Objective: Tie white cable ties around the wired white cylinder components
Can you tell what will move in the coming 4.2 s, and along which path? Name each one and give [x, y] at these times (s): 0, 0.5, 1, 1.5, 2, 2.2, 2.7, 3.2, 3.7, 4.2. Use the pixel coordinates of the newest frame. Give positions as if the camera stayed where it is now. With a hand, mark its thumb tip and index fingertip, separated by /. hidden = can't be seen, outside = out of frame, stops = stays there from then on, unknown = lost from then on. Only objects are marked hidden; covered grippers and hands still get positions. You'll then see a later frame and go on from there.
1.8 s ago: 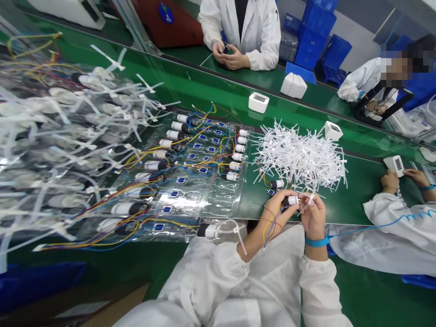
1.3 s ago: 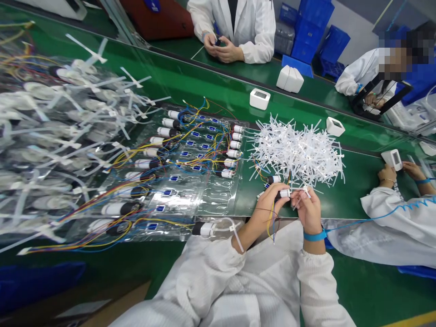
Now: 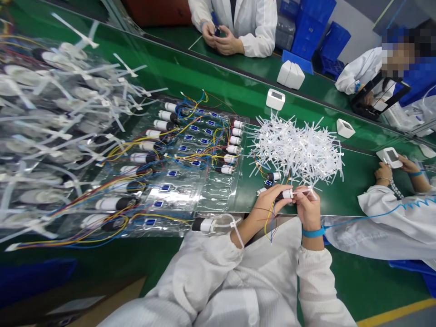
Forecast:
white cross-shaped cable tie: [310, 191] [307, 190] [309, 191] [308, 192] [309, 194] [309, 196] [307, 200] stops
left hand: [291, 198]/[293, 190] [291, 199]/[294, 191] [291, 200]/[294, 193] [290, 200]/[294, 192] [292, 201]/[294, 193] [292, 201]/[294, 193] [291, 201]/[294, 196] stops
right hand: [297, 193]/[297, 193] [293, 193]/[295, 194] [293, 195]/[293, 196] [292, 195]/[293, 197] [294, 197]/[294, 197] [294, 196]/[295, 196] [292, 198]/[292, 199] [293, 200]/[293, 201] stops

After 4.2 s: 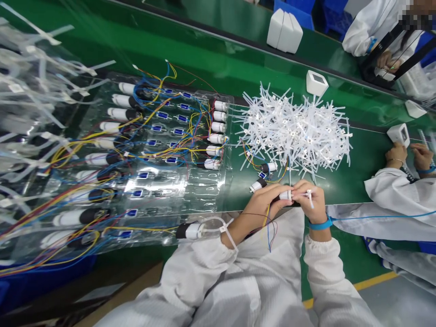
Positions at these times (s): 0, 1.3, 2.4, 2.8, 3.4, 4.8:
white and black wired cylinder: [285, 195] [280, 185] [281, 190] [274, 188] [278, 188] [278, 189]
white cross-shaped cable tie: [309, 194] [303, 180] [304, 187] [296, 190] [300, 182] [300, 188]
left hand: [292, 202]/[295, 191] [288, 190]/[288, 177] [287, 193]/[289, 186] [280, 189]/[283, 186] [286, 193]/[287, 185] [286, 193]/[287, 187]
right hand: [291, 196]/[292, 197] [286, 193]/[297, 193] [308, 187]/[297, 190] [293, 193]/[288, 191] [300, 187]/[300, 185] [293, 192]/[301, 189]

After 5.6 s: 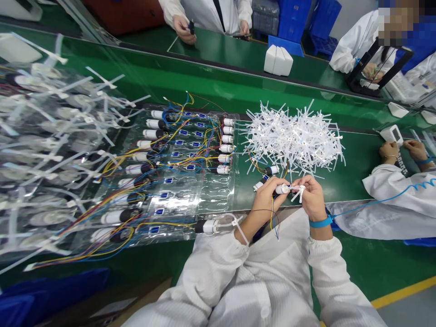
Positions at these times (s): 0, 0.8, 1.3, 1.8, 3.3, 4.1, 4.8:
white and black wired cylinder: [281, 189] [281, 188] [281, 189] [282, 190] [264, 222] [264, 230] [265, 224]
white cross-shaped cable tie: [302, 190] [300, 186] [299, 188] [298, 187] [285, 209] [283, 223] [281, 203]
left hand: [288, 191]/[290, 187] [287, 191]/[289, 188] [283, 192]/[288, 189] [285, 194]/[289, 191] [280, 230]/[276, 215] [279, 235]/[273, 224] [273, 234]/[266, 208]
right hand: [293, 188]/[301, 186] [292, 188]/[298, 183] [289, 190]/[293, 186] [290, 190]/[291, 184] [281, 228]/[279, 229] [283, 233]/[282, 239] [284, 226]/[284, 226]

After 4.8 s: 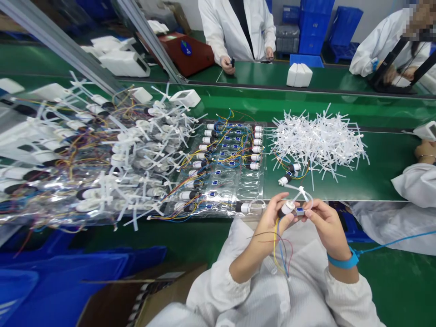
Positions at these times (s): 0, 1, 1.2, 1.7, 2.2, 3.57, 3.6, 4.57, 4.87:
white and black wired cylinder: [287, 208] [284, 212] [290, 210] [283, 214] [245, 189] [242, 193] stops
white cross-shaped cable tie: [302, 192] [306, 208] [316, 201] [314, 202] [265, 201] [266, 203] [266, 204] [265, 192] [265, 192]
white and black wired cylinder: [285, 180] [285, 180] [285, 180] [285, 180] [285, 180] [285, 180] [285, 180] [303, 190] [334, 183]
left hand: [295, 214]/[289, 196] [296, 216]/[292, 207] [300, 218]/[298, 203] [284, 226]/[293, 201] [243, 194]/[255, 183] [229, 197]/[240, 187] [228, 199]/[239, 187] unknown
right hand: [305, 210]/[304, 212] [298, 213]/[299, 217] [301, 214]/[303, 215] [304, 208]/[301, 198] [262, 190]/[265, 186] [261, 193]/[267, 193] [264, 192]/[269, 192] [300, 189]/[302, 186] [333, 185]/[331, 171]

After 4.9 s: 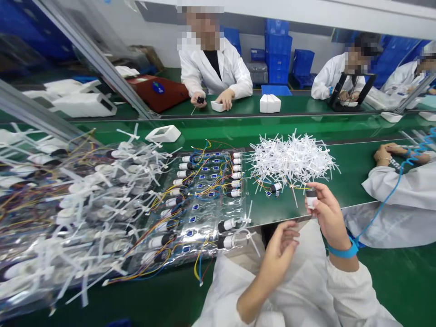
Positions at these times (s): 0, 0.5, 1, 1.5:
white and black wired cylinder: [311, 198] [315, 233] hidden hidden
left hand: [298, 240]/[295, 226] [287, 200]/[291, 200] [295, 210]/[298, 213] [293, 225]/[300, 222]
right hand: [311, 200]/[307, 186] [315, 234]/[308, 236] [298, 228]/[296, 212] [310, 209]/[301, 211]

